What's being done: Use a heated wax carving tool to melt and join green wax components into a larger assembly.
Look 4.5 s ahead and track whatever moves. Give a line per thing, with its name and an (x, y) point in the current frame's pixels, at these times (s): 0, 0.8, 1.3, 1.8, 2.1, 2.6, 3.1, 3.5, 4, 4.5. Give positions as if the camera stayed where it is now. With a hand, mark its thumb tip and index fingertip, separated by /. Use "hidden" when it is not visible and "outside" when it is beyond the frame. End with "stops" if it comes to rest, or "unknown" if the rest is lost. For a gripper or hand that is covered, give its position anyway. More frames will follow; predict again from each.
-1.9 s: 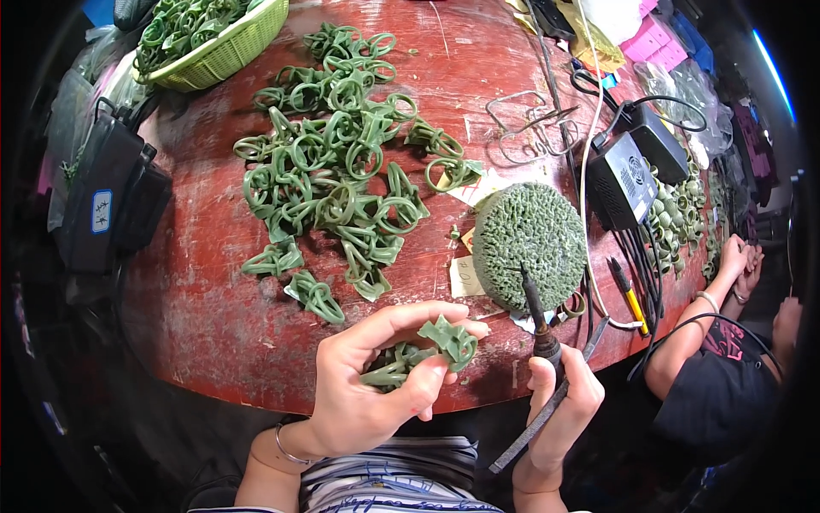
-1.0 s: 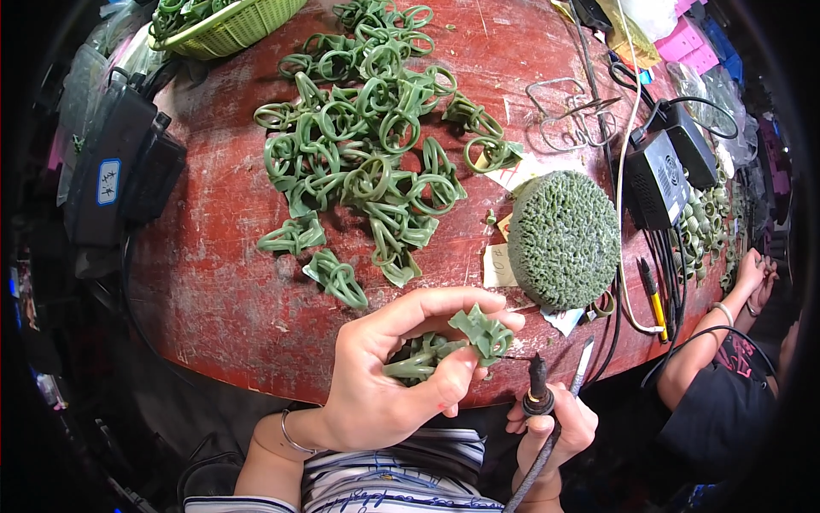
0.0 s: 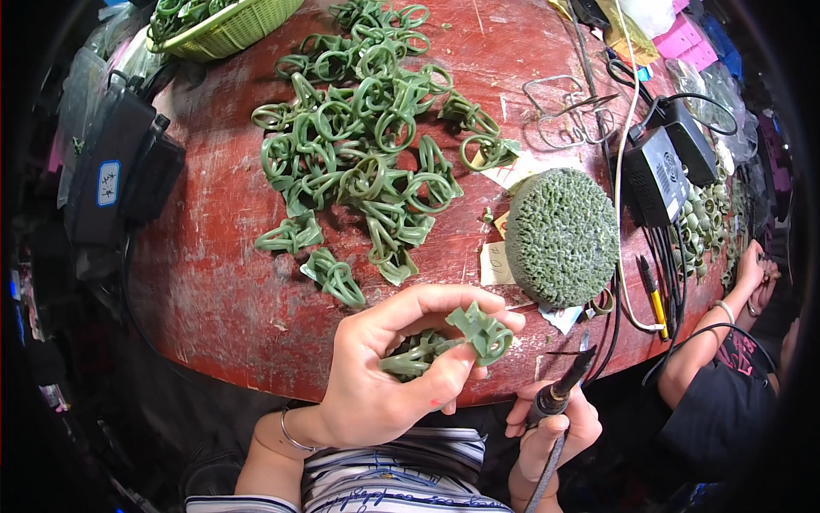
heated wax carving pen: (559, 391) (623, 398) (637, 402) (617, 397) (541, 327) (369, 272) (539, 409) (561, 399) (521, 387) hidden
flat metal file: (556, 449) (585, 443) (597, 443) (580, 438) (525, 426) (401, 366) (518, 461) (543, 450) (537, 430) hidden
bunch of green wax rings: (413, 355) (456, 410) (445, 409) (437, 407) (358, 380) (227, 360) (358, 405) (411, 388) (411, 373) (411, 375)
green wax ring: (480, 332) (534, 395) (513, 392) (506, 387) hidden hidden hidden hidden hidden hidden
green wax ring: (333, 277) (333, 277) (333, 277) (333, 277) (333, 277) (333, 277) (477, 377) (488, 345) (474, 329) (474, 329)
left hand: (466, 352)/(486, 299) (508, 388)/(522, 365) (503, 401)/(505, 361) (502, 396)/(502, 358) (399, 405)/(405, 341) (235, 364)/(248, 339) (431, 429)/(428, 361) (481, 395)/(465, 343) (472, 365)/(444, 322) (472, 367)/(441, 324)
right hand: (550, 419)/(526, 389) (536, 421)/(547, 406) (587, 409)/(562, 393) (551, 403)/(537, 388) (469, 344)/(471, 316) (354, 319)/(372, 281) (425, 428)/(463, 417) (507, 432)/(525, 368) (488, 403)/(526, 386) unknown

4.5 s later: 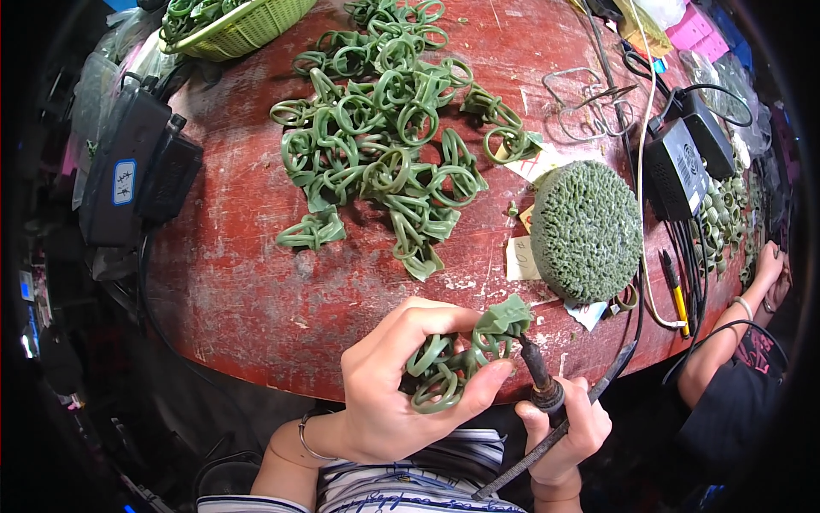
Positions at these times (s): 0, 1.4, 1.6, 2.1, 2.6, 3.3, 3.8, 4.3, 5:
heated wax carving pen: hidden (599, 388) (602, 389) (606, 374) (603, 369) (617, 401) (594, 426) (595, 427) (590, 422)
flat metal file: hidden (582, 442) (585, 429) (584, 423) (581, 421) (582, 439) (566, 455) (562, 458) (556, 455)
bunch of green wax rings: (437, 373) (448, 379) (446, 390) (462, 386) (466, 380) (471, 382) (476, 390) (472, 385) (464, 381)
green wax ring: (501, 326) (507, 368) (502, 385) (520, 383) (523, 382) (534, 365) (533, 364) (527, 370) (518, 368)
left hand: (500, 365)/(470, 320) (505, 393)/(517, 344) (501, 408)/(532, 360) (519, 414)/(534, 371) (519, 405)/(531, 372) (524, 407)/(536, 349) (530, 415)/(536, 348) (517, 406)/(553, 335) (513, 405)/(538, 334)

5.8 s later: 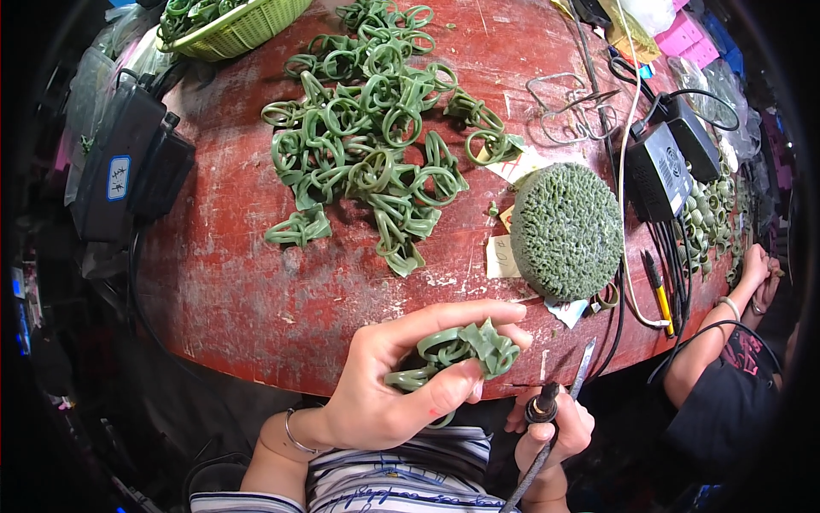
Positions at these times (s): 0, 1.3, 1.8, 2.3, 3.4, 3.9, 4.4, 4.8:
heated wax carving pen: (545, 401) (548, 400) (611, 370) (636, 423) (600, 348) (397, 208) (527, 361) (549, 412)
flat metal file: (547, 446) (552, 442) (582, 424) (595, 456) (569, 419) (427, 318) (513, 440) (543, 445)
bunch of green wax rings: (433, 360) (429, 358) (463, 382) (473, 402) (364, 366) (262, 347) (328, 351) (409, 370)
green wax ring: (489, 346) (488, 344) (520, 382) (545, 408) (394, 352) hidden hidden hidden
olive green wax ring: (401, 255) (401, 255) (401, 255) (401, 255) (401, 255) (423, 282) (448, 314) (490, 343)
left hand: (471, 375)/(505, 305) (471, 370)/(502, 305) (520, 406)/(524, 344) (507, 404)/(529, 366) (424, 409)/(440, 309) (214, 308)/(303, 301) (360, 358)/(391, 310) (474, 404)/(471, 344)
right hand: (524, 420)/(526, 398) (526, 420)/(527, 395) (545, 399)/(542, 388) (569, 446)/(563, 421) (519, 355)/(517, 345) (375, 256)/(393, 241) (420, 380)/(446, 360) (464, 410)/(478, 387)

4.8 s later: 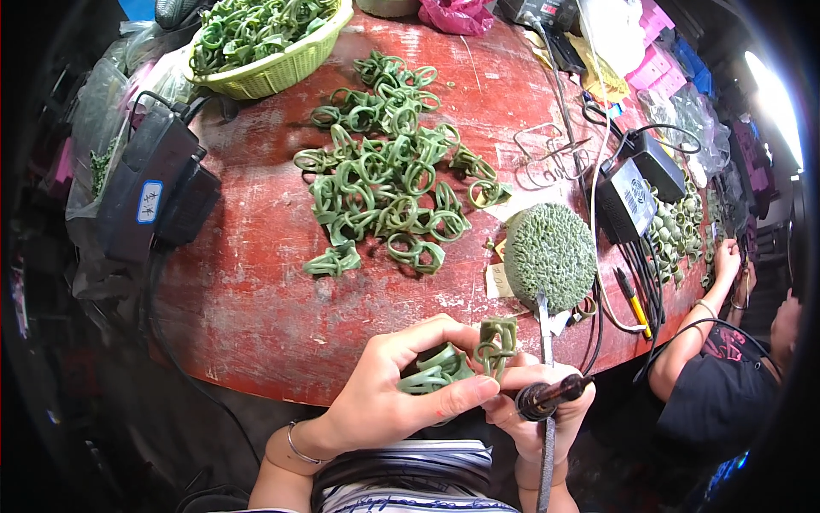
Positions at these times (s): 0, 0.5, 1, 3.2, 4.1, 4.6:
heated wax carving pen: (548, 396) (576, 385) (560, 386) (537, 395) stops
flat metal file: (548, 423) (564, 421) (567, 426) (555, 426) stops
bunch of green wax rings: (434, 371) (456, 385) (452, 376) (437, 365) stops
left hand: (491, 391)/(481, 347) (509, 385)/(502, 335) (498, 373)/(492, 327) (483, 376)/(500, 329) stops
right hand: (478, 404)/(489, 382) (502, 403)/(513, 367) (555, 406)/(542, 377) (509, 415)/(526, 394) (509, 415)/(526, 393) (516, 413)/(527, 393)

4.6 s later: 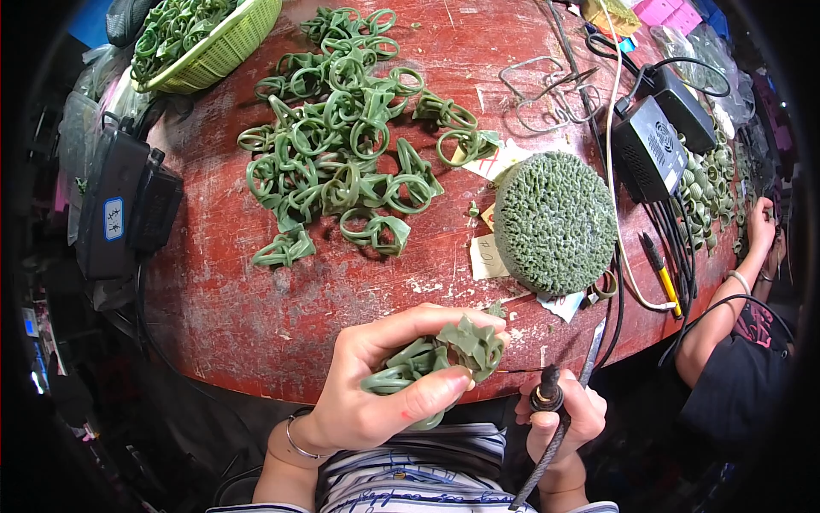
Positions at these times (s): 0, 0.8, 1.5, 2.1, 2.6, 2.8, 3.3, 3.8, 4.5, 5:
heated wax carving pen: (547, 391) (592, 390) (602, 369) (574, 408) (535, 383) (530, 378) (530, 377) (557, 389) (538, 395) (535, 392)
bunch of green wax rings: (404, 368) (433, 402) (439, 393) (447, 378) (422, 368) (421, 368) (419, 369) (417, 369) (408, 368) (406, 365)
olive green wax ring: (473, 346) (514, 362) (512, 386) (517, 349) (481, 321) (480, 322) (479, 321) (478, 320) (472, 343) (471, 342)
left hand: (458, 382)/(482, 322) (494, 395)/(496, 339) (502, 419)/(518, 360) (505, 389)/(503, 340) (478, 359)/(459, 313) (473, 358)/(455, 313) (473, 358)/(454, 312) (474, 358)/(455, 312) (462, 372)/(483, 320) (459, 370)/(490, 318)
right hand: (512, 415)/(532, 386) (514, 397)/(525, 363) (517, 393)/(526, 374) (504, 408)/(528, 373) (493, 405)/(539, 378) (501, 402)/(537, 378) (495, 399)/(537, 376) (514, 407)/(542, 380) (519, 422)/(526, 389) (522, 418)/(522, 389)

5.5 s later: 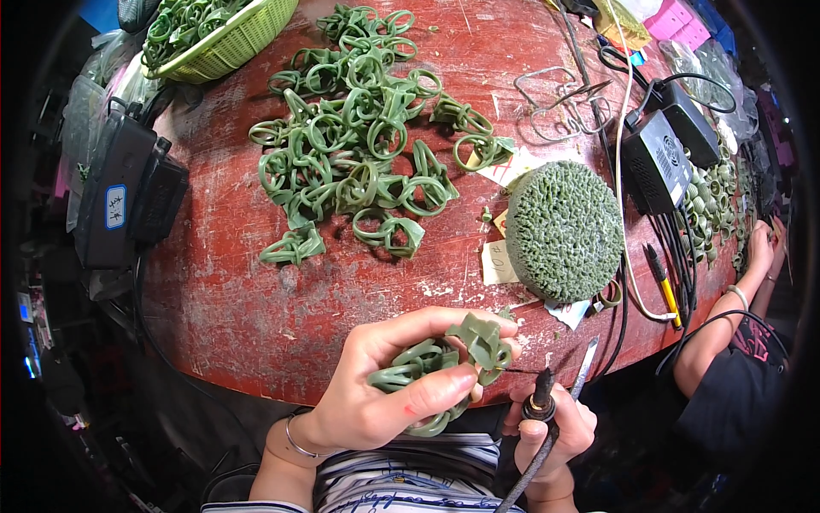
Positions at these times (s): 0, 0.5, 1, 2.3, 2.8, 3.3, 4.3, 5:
heated wax carving pen: (539, 399) (563, 396) (638, 394) (631, 415) (624, 433) (624, 407) (622, 374) (601, 392)
flat metal file: (550, 439) (563, 438) (604, 445) (584, 455) (579, 461) (584, 450) (585, 434) (576, 444)
bunch of green wax rings: (414, 367) (435, 376) (458, 407) (459, 426) (454, 437) (462, 394) hidden hidden
olive green wax ring: (480, 345) (501, 356) (538, 395) (541, 402) (532, 433) (511, 385) hidden hidden
green wax ring: (293, 246) (293, 246) (293, 246) (293, 246) (293, 246) (293, 246) (293, 246) (453, 296)
left hand: (469, 375)/(498, 323) (491, 383)/(516, 319) (507, 402)/(519, 350) (511, 411)/(524, 375) (523, 444)/(523, 392) (514, 406)/(524, 366) outside (432, 328)/(413, 315)
right hand: (529, 424)/(524, 396) (542, 424)/(521, 388) (577, 419)/(565, 404) (552, 432)/(559, 410) (548, 441)/(557, 420) (553, 424)/(549, 401) (551, 397)/(542, 384) (537, 411)/(533, 395)

